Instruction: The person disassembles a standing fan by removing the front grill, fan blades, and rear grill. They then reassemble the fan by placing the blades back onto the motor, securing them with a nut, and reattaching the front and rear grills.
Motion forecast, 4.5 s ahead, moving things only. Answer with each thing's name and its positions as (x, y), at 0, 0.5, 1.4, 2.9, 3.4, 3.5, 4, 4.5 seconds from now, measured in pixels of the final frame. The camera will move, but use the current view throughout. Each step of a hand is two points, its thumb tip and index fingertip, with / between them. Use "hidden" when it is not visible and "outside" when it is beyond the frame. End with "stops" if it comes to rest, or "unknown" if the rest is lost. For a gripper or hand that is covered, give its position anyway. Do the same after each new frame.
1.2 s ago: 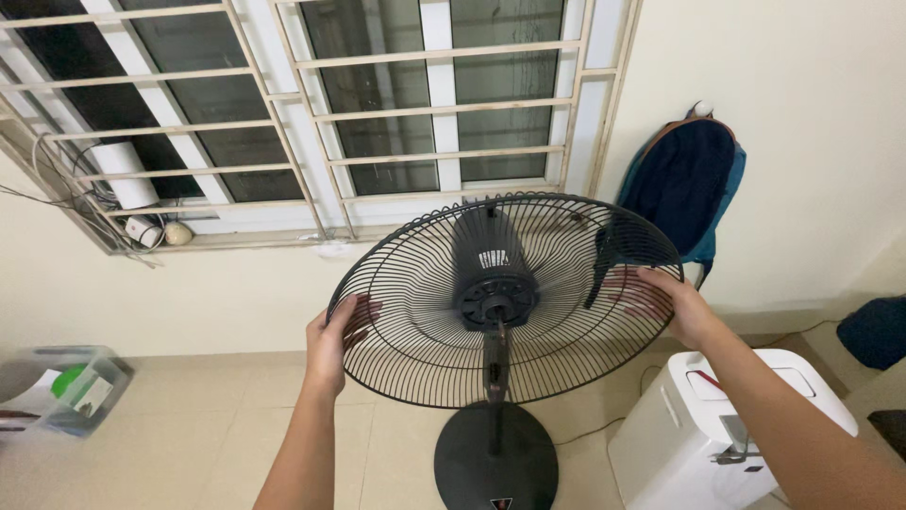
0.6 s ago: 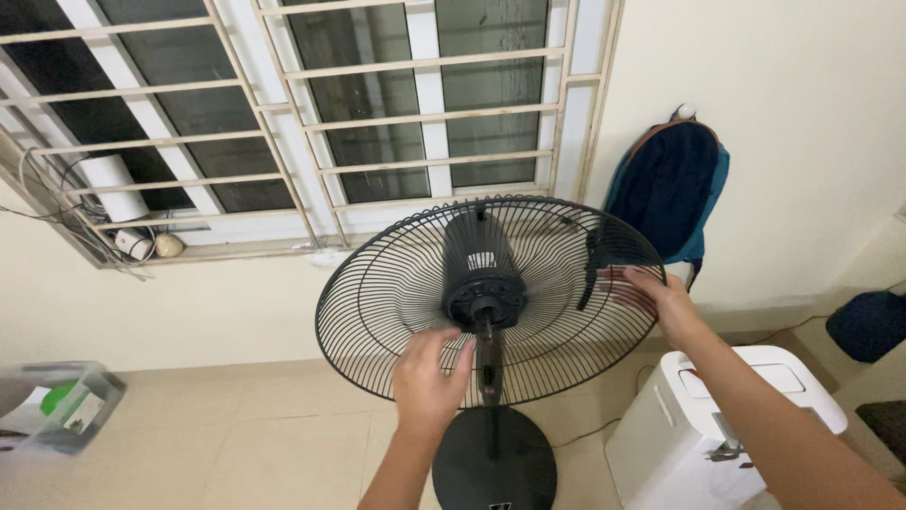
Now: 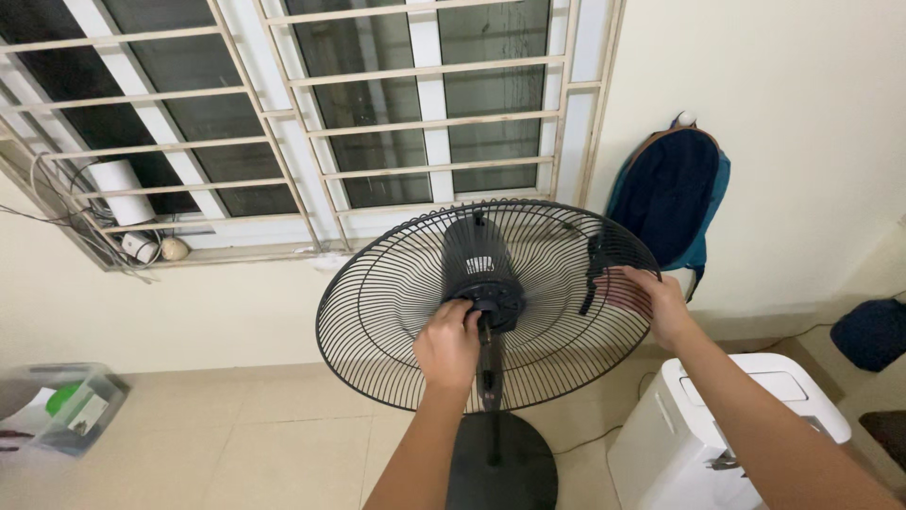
black wire rear fan grill: (487, 305) (488, 305) (486, 304) (489, 311) (487, 318) (485, 322) (481, 325) (490, 342)
left hand: (475, 314)/(466, 306) (477, 315)/(437, 291) (479, 310)/(443, 293) (336, 311)/(357, 310) (331, 318)/(348, 313) (330, 322)/(349, 316) (322, 325)/(341, 322) (323, 327)/(347, 329)
right hand: (632, 268)/(609, 271) (633, 267)/(609, 271) (637, 277)/(615, 279) (638, 275)/(618, 278) (647, 282)/(618, 274) (649, 278)/(610, 280) (638, 281)/(600, 293) (657, 286)/(611, 309)

